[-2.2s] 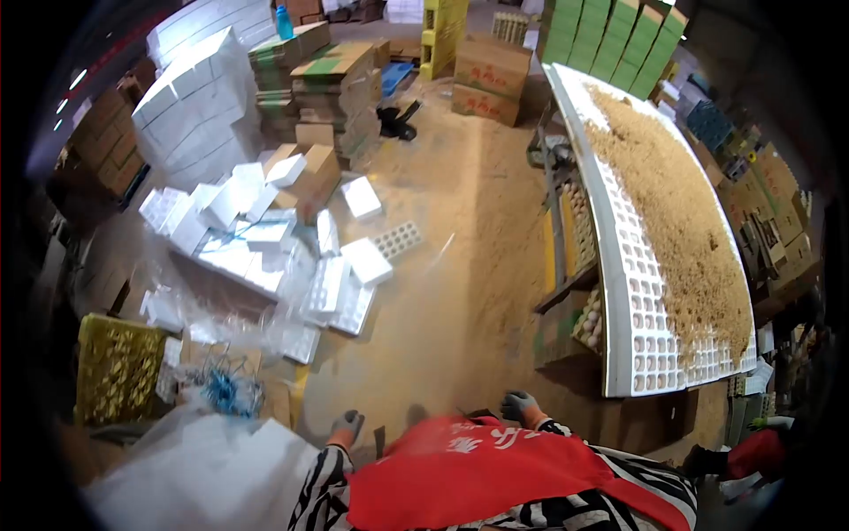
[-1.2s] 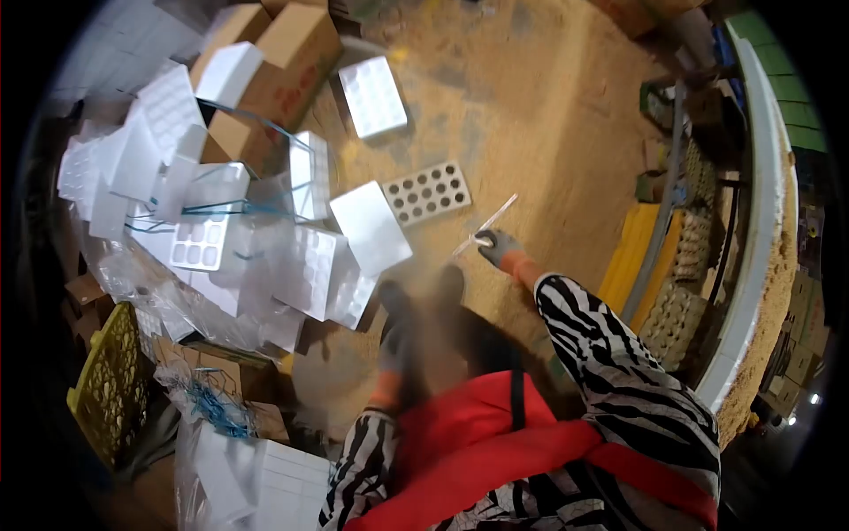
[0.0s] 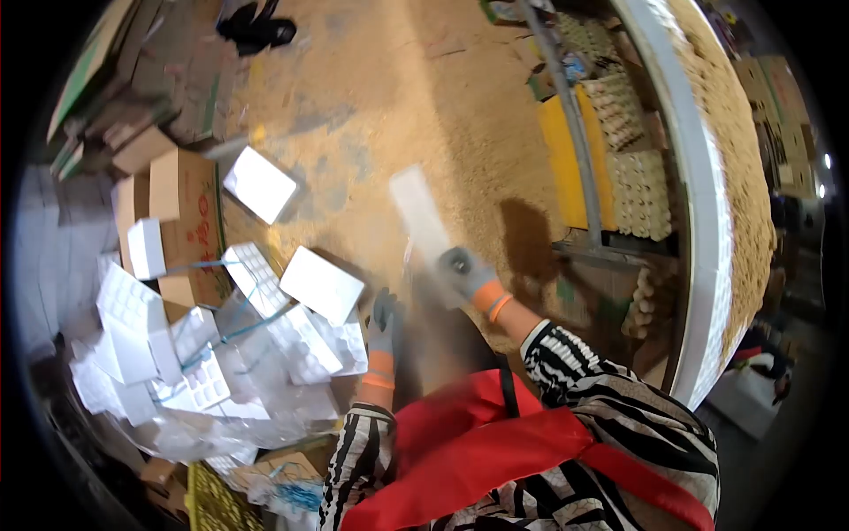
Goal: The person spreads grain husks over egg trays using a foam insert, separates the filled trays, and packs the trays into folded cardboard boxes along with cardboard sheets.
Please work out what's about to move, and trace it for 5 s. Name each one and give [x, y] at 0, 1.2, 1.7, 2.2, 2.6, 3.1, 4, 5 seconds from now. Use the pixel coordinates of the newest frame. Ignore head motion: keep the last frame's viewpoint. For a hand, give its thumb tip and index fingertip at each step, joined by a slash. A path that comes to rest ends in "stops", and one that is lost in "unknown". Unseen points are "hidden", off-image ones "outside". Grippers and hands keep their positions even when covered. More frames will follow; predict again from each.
white foam insert with holes: [424, 219] [662, 59] [747, 64] [706, 23] [732, 45] outside outside outside
left hand: [396, 308]/[386, 294] [625, 78]/[611, 69] [645, 2]/outside outside outside outside outside outside
right hand: [444, 266]/[445, 262] [667, 102]/[664, 66] [732, 76]/[738, 64] [706, 30]/[703, 22] [723, 50]/[729, 49] outside outside outside

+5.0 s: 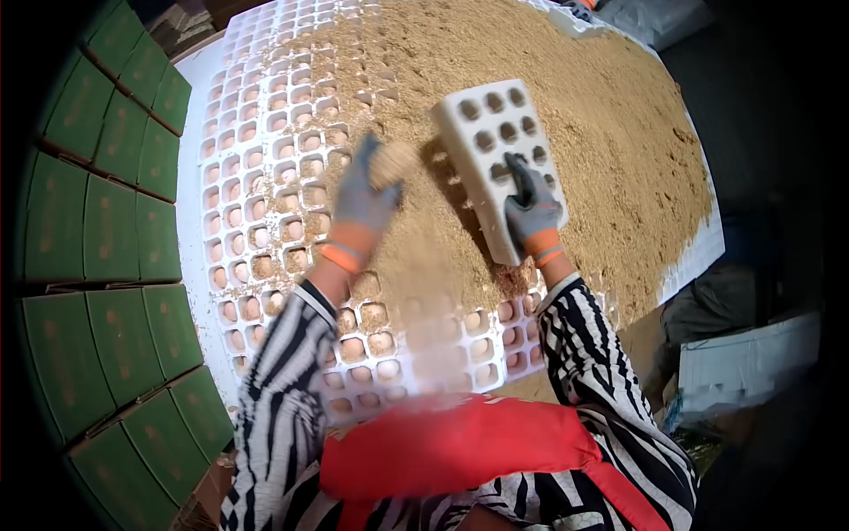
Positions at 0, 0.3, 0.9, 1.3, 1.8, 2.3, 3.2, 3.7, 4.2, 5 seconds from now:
white foam insert with holes: [503, 162] [471, 191] [461, 181] [534, 210] [488, 201] [558, 234] [482, 200] [454, 219] [514, 251] [645, 202]
pile of grain husks: [544, 146] [540, 151] [541, 162] [542, 154] [544, 165] [541, 165] [535, 180] [543, 175] [533, 155] [487, 143]
left hand: [400, 180]/[377, 143] [436, 250]/[421, 213] [435, 265]/[430, 235] [429, 233]/[416, 222] [460, 261]/[449, 227] [493, 253]/[478, 217] [448, 275]/[434, 269] [413, 285]/[391, 252] [391, 279]/[384, 251] [228, 278]/[195, 272]
right hand: [513, 196]/[509, 159] [472, 226]/[465, 193] [458, 204]/[445, 178] [535, 239]/[527, 208] [488, 224]/[479, 193] [554, 266]/[557, 230] [482, 228]/[466, 199] [448, 256]/[435, 225] [521, 283]/[510, 250] [639, 210]/[642, 191]

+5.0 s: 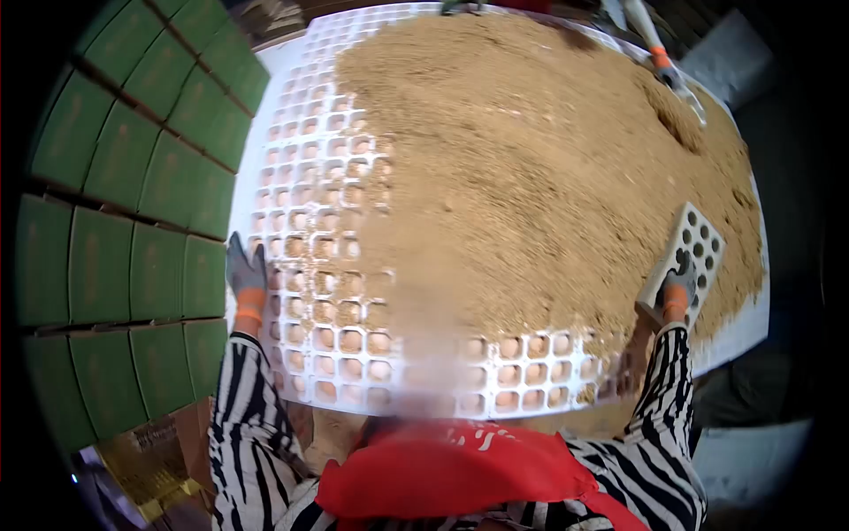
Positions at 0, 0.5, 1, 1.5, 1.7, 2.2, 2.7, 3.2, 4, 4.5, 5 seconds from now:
white foam insert with holes: [685, 263] [529, 156] [380, 137] [350, 121] [299, 159] [272, 288] [554, 251] [390, 255] [259, 342] [562, 357] [757, 299]
pile of grain husks: [544, 179] [481, 172] [393, 161] [384, 168] [349, 171] [354, 226] [458, 242] [382, 268] [355, 311] [604, 285] [647, 257]
left hand: [260, 247]/[234, 234] [234, 205]/[248, 208] [230, 202]/[247, 206] [234, 187]/[252, 192] [235, 188]/[253, 193] [239, 310]/[246, 298] [251, 376]/[230, 373] [256, 377]/[241, 374] [267, 388]/[257, 368] [499, 395]/[467, 379] [514, 393]/[487, 390]
right hand: [677, 271]/[684, 250] [512, 179]/[516, 172] [373, 166]/[367, 143] [358, 141]/[342, 122] [311, 183]/[292, 166] [285, 324]/[263, 303] [552, 280]/[553, 249] [391, 279]/[374, 249] [275, 358]/[258, 351] [567, 386]/[557, 371] [748, 301]/[752, 287]

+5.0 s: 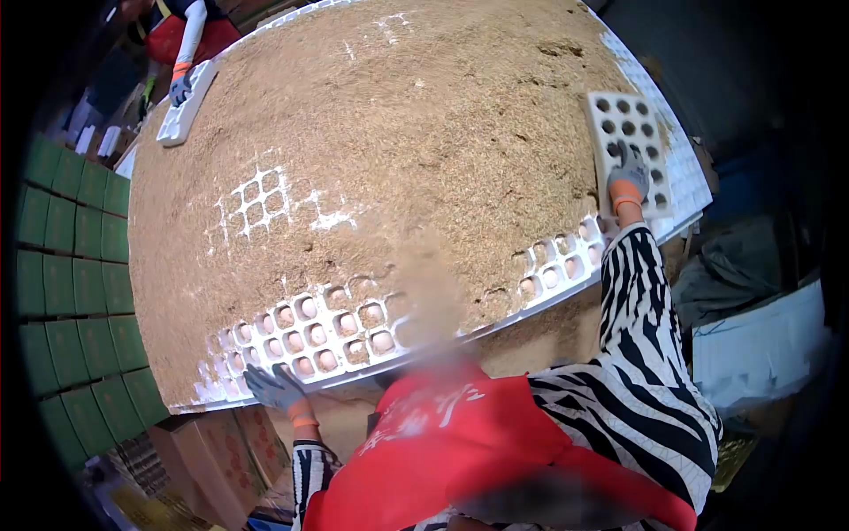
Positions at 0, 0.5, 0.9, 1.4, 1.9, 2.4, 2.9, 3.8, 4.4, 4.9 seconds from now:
white foam insert with holes: [629, 153] [424, 169] [487, 101] [287, 194] [455, 247] [207, 319] [167, 279] [404, 235] [396, 260] [371, 194]
pile of grain husks: [405, 179] [360, 190] [341, 211] [276, 247] [273, 253] [197, 328] [207, 317] [349, 261] [346, 243] [250, 252]
left hand: [273, 364]/[246, 363] [271, 361]/[248, 365] [269, 364]/[246, 369] [272, 362]/[246, 368] [221, 406]/[206, 411] [210, 412]/[205, 407] [169, 387]/[158, 385] [447, 320]/[401, 311] [283, 393]/[262, 388] [237, 364]/[216, 358]
right hand: [613, 162]/[613, 141] [426, 204]/[409, 188] [486, 116]/[482, 106] [298, 211]/[281, 202] [454, 267]/[456, 233] [222, 339]/[206, 321] [167, 288]/[163, 278] [440, 242]/[417, 248] [434, 281]/[404, 277] [364, 211]/[354, 188]

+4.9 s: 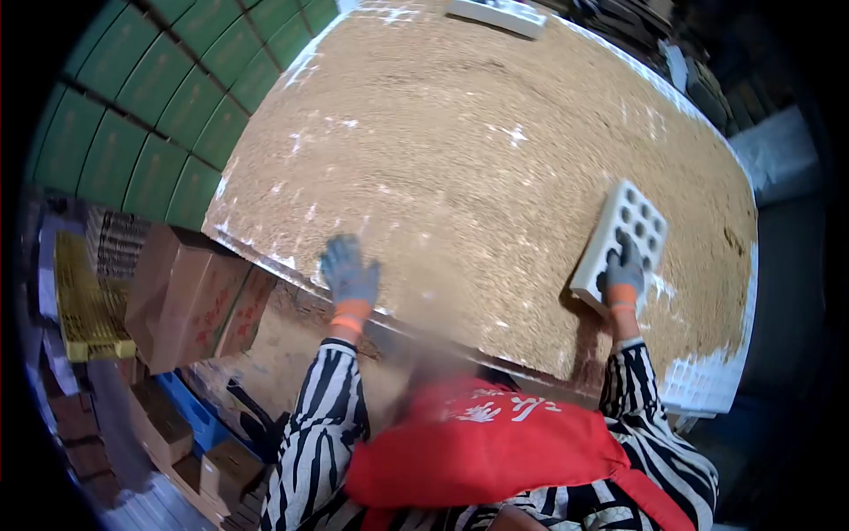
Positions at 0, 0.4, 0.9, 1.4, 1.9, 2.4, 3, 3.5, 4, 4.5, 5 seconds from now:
white foam insert with holes: [621, 247] [333, 207] [655, 297] [508, 259] [496, 184] [243, 151] [540, 94] [674, 319] [643, 364] [663, 337] [686, 258]
pile of grain husks: [478, 186] [474, 177] [484, 209] [521, 224] [441, 153] [358, 99] [486, 157] [608, 240] [647, 276] [625, 257] [667, 269]
left hand: [369, 261]/[351, 237] [295, 276]/[273, 264] [338, 257]/[318, 234] [277, 293]/[268, 276] [319, 238]/[300, 215] [314, 242]/[301, 221] [315, 237]/[307, 217] [444, 264]/[434, 233] [526, 318]/[531, 290] [536, 322]/[539, 292] [610, 339]/[614, 313]
right hand: [608, 252]/[611, 230] [337, 232]/[326, 219] [650, 275]/[660, 261] [500, 283]/[493, 258] [499, 206]/[499, 182] [251, 171]/[243, 163] [523, 89]/[529, 88] [670, 316]/[670, 309] [629, 380]/[635, 360] [653, 350]/[660, 335] [673, 270]/[680, 250]

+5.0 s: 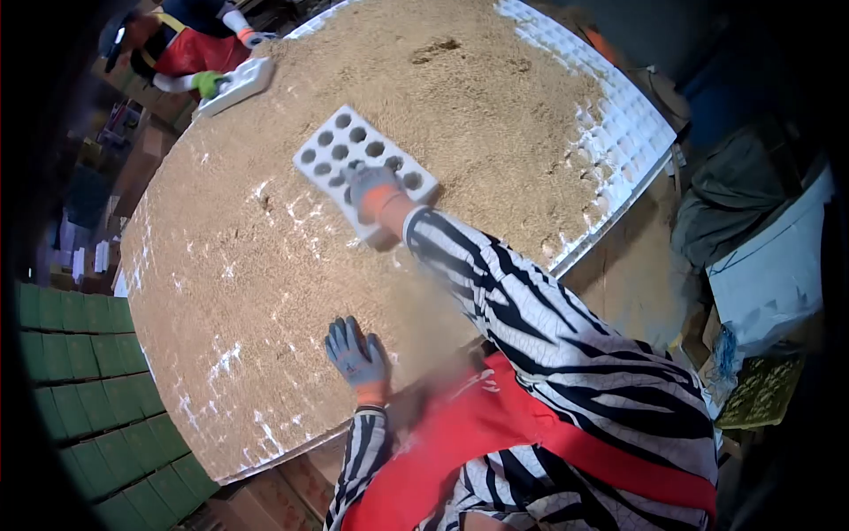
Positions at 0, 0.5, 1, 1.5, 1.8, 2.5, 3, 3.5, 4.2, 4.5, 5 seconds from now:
white foam insert with holes: [363, 173] [542, 169] [591, 187] [571, 218] [643, 139] [578, 107] [650, 153] [668, 126] [587, 41] [563, 44] [474, 59]
pile of grain husks: [358, 212] [430, 168] [413, 214] [430, 218] [461, 155] [525, 101] [592, 112] [562, 108] [560, 69] [547, 60] [491, 67]
left hand: [373, 338]/[350, 320] [375, 337]/[356, 320] [371, 335]/[351, 319] [369, 330]/[353, 317] [490, 253]/[467, 233] [504, 230]/[484, 215] [509, 231]/[486, 220] [546, 205]/[529, 191] [590, 159]/[572, 150] stops
right hand: [362, 205]/[350, 179] [530, 172]/[528, 154] [593, 219]/[576, 199] [579, 247]/[565, 235] [639, 145]/[634, 130] [576, 116]/[567, 101] [663, 181]/[645, 160] [676, 140]/[665, 128] [595, 46]/[583, 43] [579, 53]/[564, 47] [488, 67]/[469, 63]

